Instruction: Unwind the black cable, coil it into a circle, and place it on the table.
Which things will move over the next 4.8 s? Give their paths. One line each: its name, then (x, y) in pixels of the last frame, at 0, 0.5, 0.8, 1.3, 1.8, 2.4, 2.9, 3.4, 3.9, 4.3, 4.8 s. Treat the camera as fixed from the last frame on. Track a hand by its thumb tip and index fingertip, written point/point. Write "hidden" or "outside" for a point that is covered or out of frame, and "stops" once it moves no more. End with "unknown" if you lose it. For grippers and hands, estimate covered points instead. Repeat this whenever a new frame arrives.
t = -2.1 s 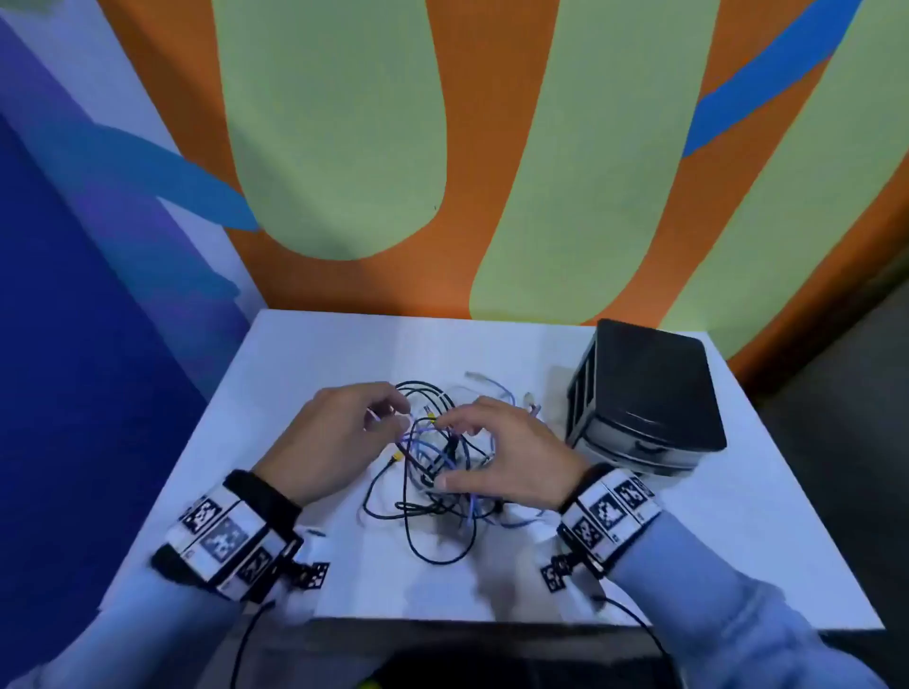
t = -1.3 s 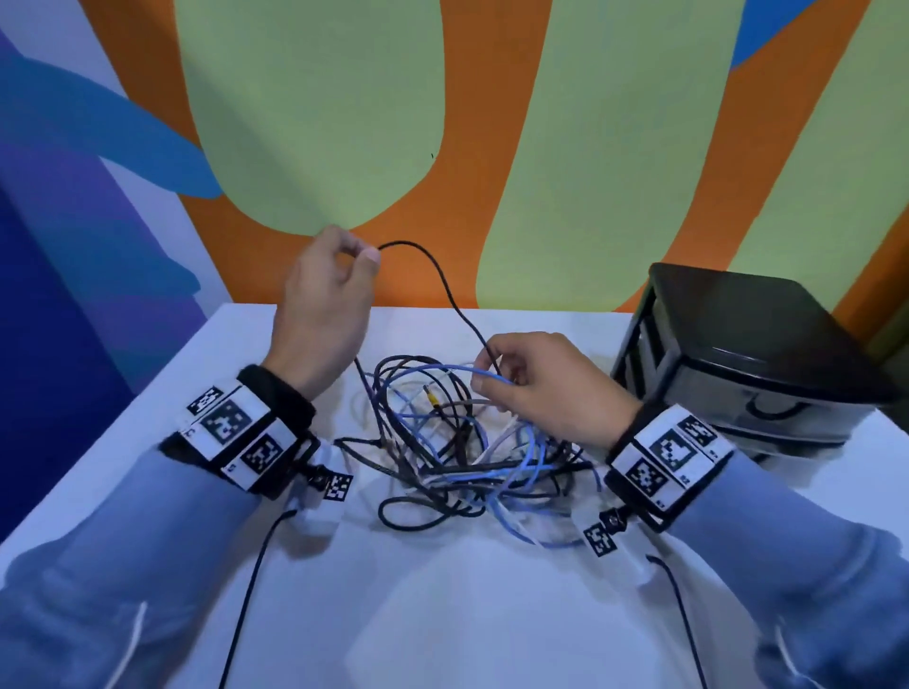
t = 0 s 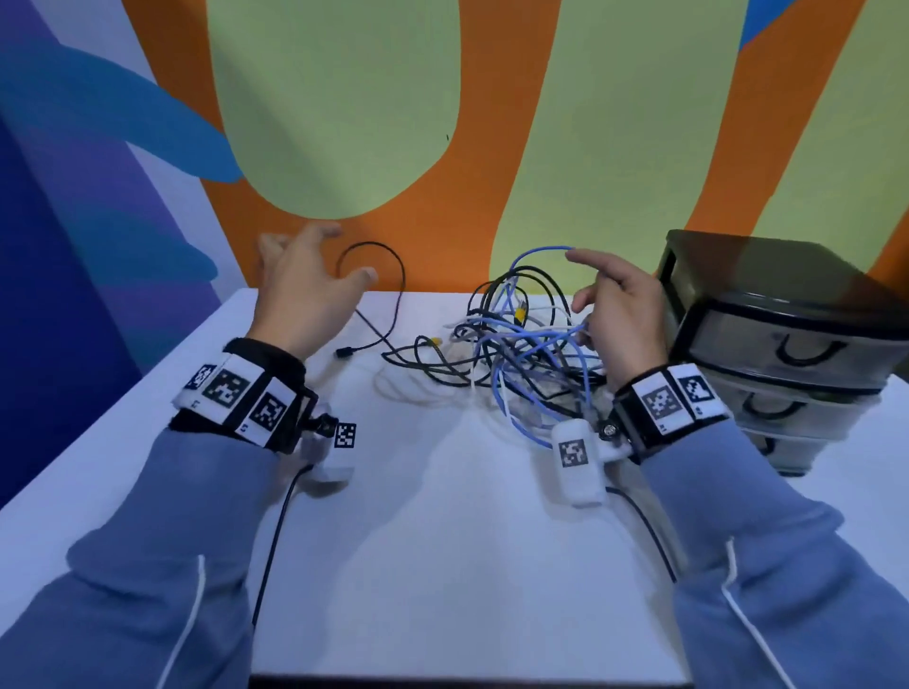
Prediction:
black USB cable: (391, 253) (429, 342) (449, 375) (439, 263) (463, 237) (459, 243) (428, 253) (416, 301) (409, 288) (408, 268) (462, 297)
tangled bundle of blue, white and black cables: (518, 348) (523, 339) (523, 341) (509, 351) (512, 346) (515, 347) (507, 353) (511, 338) (490, 337) (483, 349) (496, 361)
left hand: (374, 268)/(342, 230) (453, 366)/(440, 357) (463, 367)/(419, 388) (461, 277)/(456, 272) (415, 261)/(413, 267) (399, 282)/(415, 200) (430, 229)/(425, 237) (450, 261)/(438, 283) (440, 319)/(434, 337) (445, 318)/(439, 316) (491, 300)/(487, 281)
right hand: (614, 286)/(573, 251) (629, 283)/(596, 242) (611, 245)/(596, 235) (507, 262)/(518, 231) (533, 251)/(518, 245) (549, 248)/(534, 235) (479, 368)/(472, 284) (516, 313)/(516, 307) (510, 307)/(474, 302) (476, 333)/(468, 314) (525, 256)/(525, 262)

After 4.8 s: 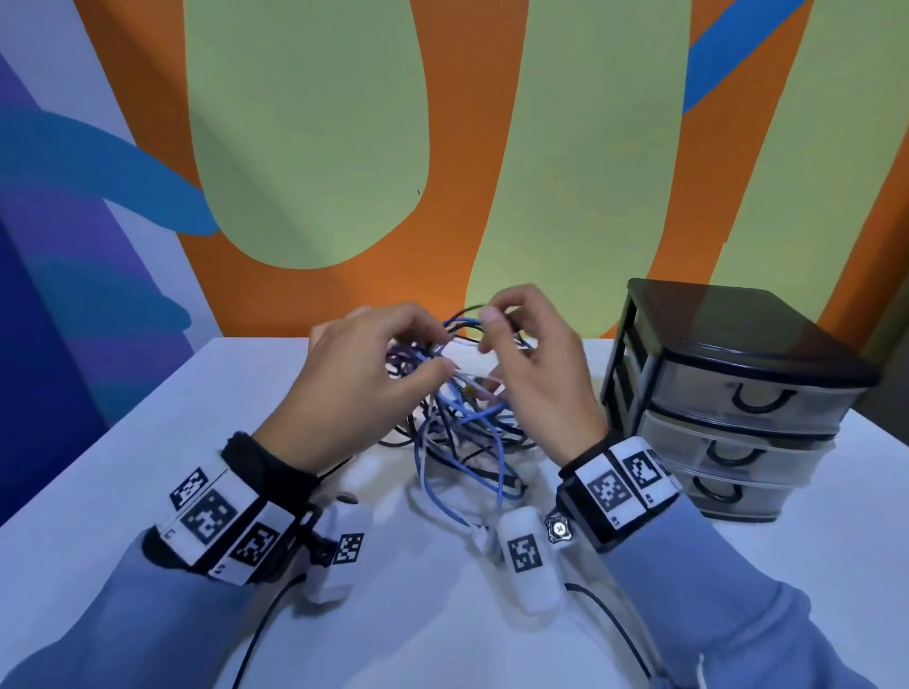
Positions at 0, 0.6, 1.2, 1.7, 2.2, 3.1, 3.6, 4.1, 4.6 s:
black USB cable: (426, 352) (446, 310) (295, 268) (330, 232) (270, 189) (298, 343) (300, 366) (435, 407) (408, 335)
tangled bundle of blue, white and black cables: (462, 415) (450, 421) (432, 419) (445, 405) (423, 391) (464, 385) (469, 401) (467, 424) (462, 413)
left hand: (453, 356)/(451, 336) (418, 369)/(442, 374) (212, 197)/(218, 194) (256, 242)/(286, 253) (193, 200)/(220, 189) (221, 300)/(258, 277) (452, 366)/(437, 383) (453, 395)/(458, 401) (385, 359)/(405, 359)
right hand: (487, 311)/(488, 316) (476, 308)/(470, 306) (490, 430)/(436, 383) (480, 374)/(441, 317) (387, 412)/(357, 390) (423, 413)/(457, 394) (462, 372)/(426, 310) (452, 345)/(440, 366) (474, 345)/(458, 348)

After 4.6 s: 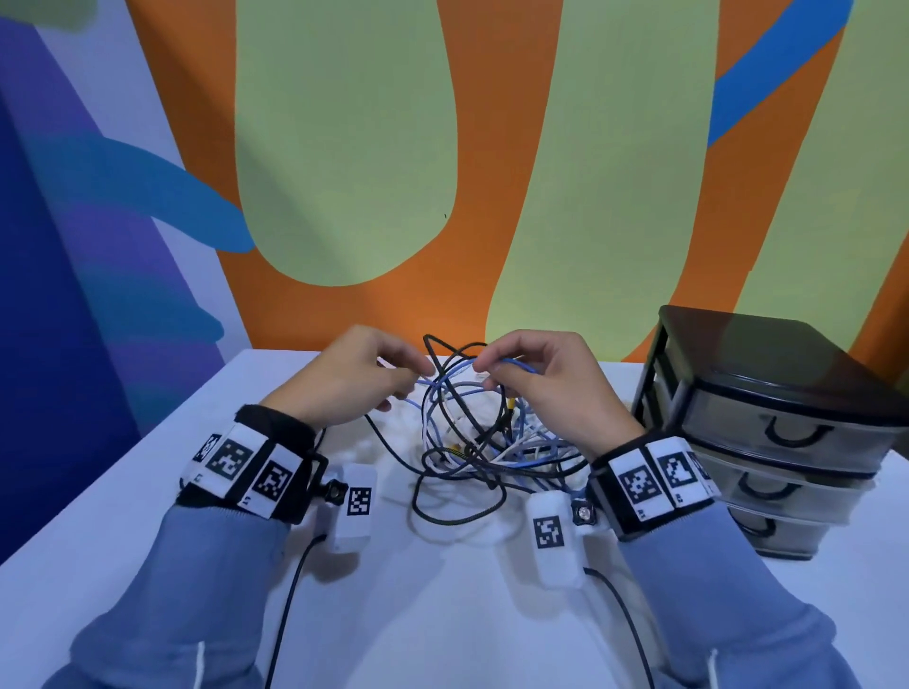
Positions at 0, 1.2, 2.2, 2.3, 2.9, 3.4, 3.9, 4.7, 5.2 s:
black USB cable: (433, 355) (404, 288) (297, 273) (266, 260) (386, 183) (327, 301) (424, 462) (271, 301) (318, 291)
tangled bundle of blue, white and black cables: (483, 433) (483, 407) (510, 403) (502, 407) (513, 421) (539, 426) (546, 429) (555, 417) (561, 408)
left hand: (410, 378)/(429, 378) (345, 272)/(350, 277) (186, 262)/(196, 261) (168, 275)/(180, 268) (300, 211)/(305, 216) (253, 293)/(268, 265) (474, 405)/(484, 417) (97, 291)/(110, 307) (182, 291)/(180, 297)
right hand: (496, 367)/(481, 369) (522, 360)/(491, 335) (559, 365)/(530, 379) (574, 370)/(547, 384) (374, 416)/(393, 426) (485, 429)/(434, 458) (440, 493)/(436, 498) (490, 405)/(495, 413) (494, 394)/(496, 407)

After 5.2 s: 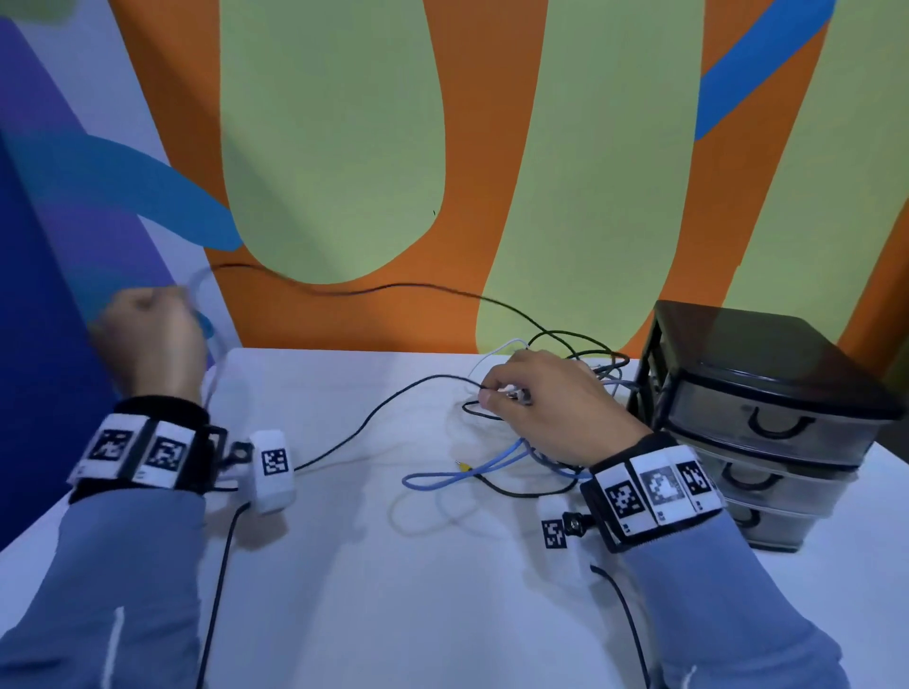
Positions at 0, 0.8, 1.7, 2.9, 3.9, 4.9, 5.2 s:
black USB cable: (305, 290) (489, 320) (428, 321) (483, 412) (432, 325) (438, 395) (443, 382)
tangled bundle of blue, white and black cables: (547, 405) (534, 409) (519, 405) (518, 414) (509, 392) (500, 396) (503, 399)
left hand: (166, 291)/(165, 296) (485, 313)/(481, 324) (403, 277)/(404, 304) (496, 370)/(471, 392) (394, 305)/(404, 317) (457, 356)/(458, 363) (462, 333)/(474, 331)
right hand: (480, 391)/(482, 405) (473, 449)/(476, 454) (514, 401)/(477, 362) (483, 397)/(471, 383) (480, 357)/(502, 324) (504, 368)/(482, 323) (521, 373)/(479, 349)

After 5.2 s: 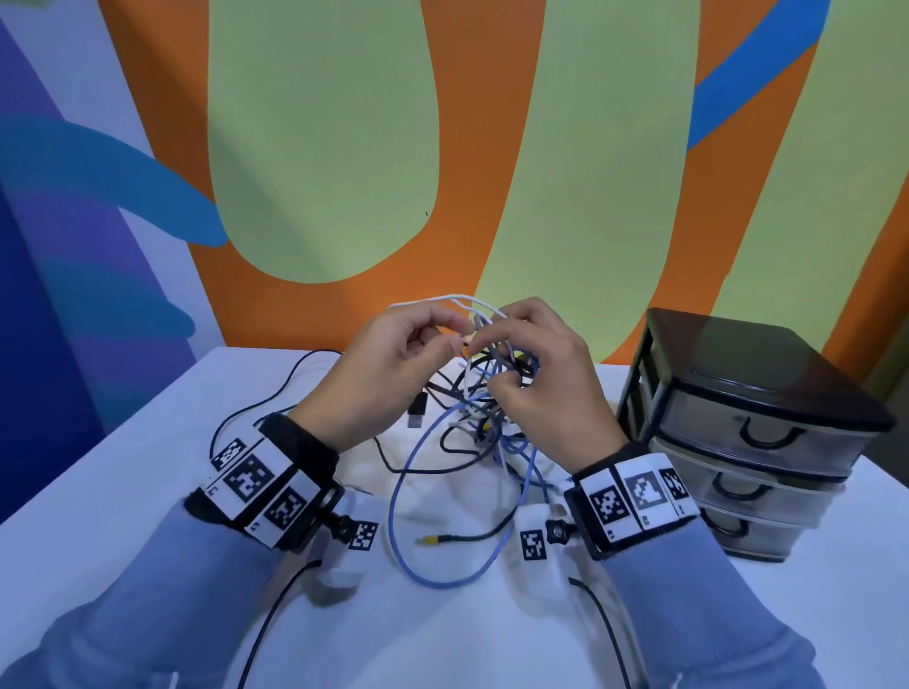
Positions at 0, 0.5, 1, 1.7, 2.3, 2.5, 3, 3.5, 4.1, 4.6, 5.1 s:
black USB cable: (433, 386) (454, 385) (399, 340) (376, 333) (453, 413) (452, 413) (422, 340) (410, 319) (425, 423) (283, 288) (270, 285)
tangled bundle of blue, white and black cables: (494, 405) (493, 410) (490, 403) (501, 403) (514, 410) (500, 412) (482, 416) (488, 418) (497, 415) (508, 418) (498, 419)
left hand: (454, 337)/(467, 335) (457, 358)/(482, 358) (367, 336)/(392, 303) (344, 300)/(363, 314) (463, 377)/(470, 412) (470, 377)/(471, 412) (417, 336)/(420, 343) (393, 315)/(399, 320) (441, 375)/(434, 392) (200, 287)/(216, 281) (166, 279)/(181, 271)
right hand: (513, 379)/(471, 354) (486, 343)/(473, 328) (508, 331)/(501, 322) (534, 326)/(551, 362) (561, 316)/(538, 323) (478, 333)/(498, 309) (496, 383)/(468, 325) (491, 348)/(475, 325) (540, 344)/(503, 335) (554, 335)/(541, 343) (534, 356)/(542, 370)

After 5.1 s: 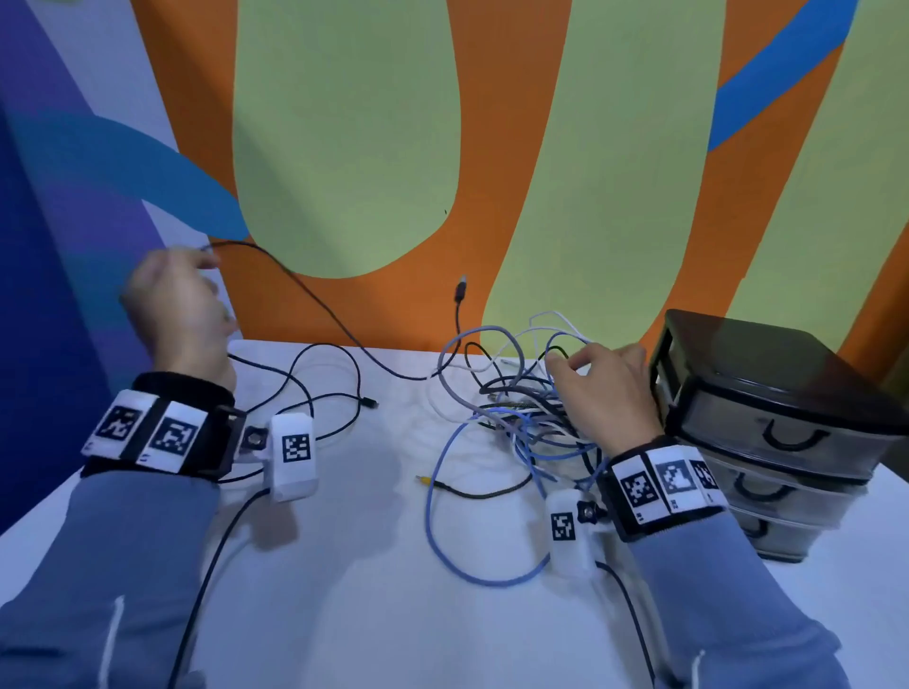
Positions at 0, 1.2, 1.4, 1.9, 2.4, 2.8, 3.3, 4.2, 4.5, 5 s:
black USB cable: (295, 278) (421, 321) (381, 327) (438, 353) (460, 316) (452, 333) (448, 273) (485, 369) (466, 344) (535, 367)
tangled bundle of blue, white and black cables: (518, 415) (555, 409) (553, 405) (528, 432) stops
left hand: (197, 271)/(211, 264) (395, 266)/(402, 295) (343, 234)/(360, 261) (483, 364)/(485, 373) (406, 304)/(403, 321) (447, 358)/(419, 379) (377, 280)/(388, 289) (476, 351)/(485, 322) (411, 295)/(386, 310) (505, 398)/(498, 403)
right hand: (553, 354)/(560, 368) (506, 411)/(479, 373) (492, 413)/(471, 349) (468, 319)/(467, 345) (509, 315)/(475, 366) (501, 321)/(506, 354) (525, 319)/(508, 322) (490, 334)/(465, 318) (488, 321)/(488, 373) (564, 300)/(553, 281)

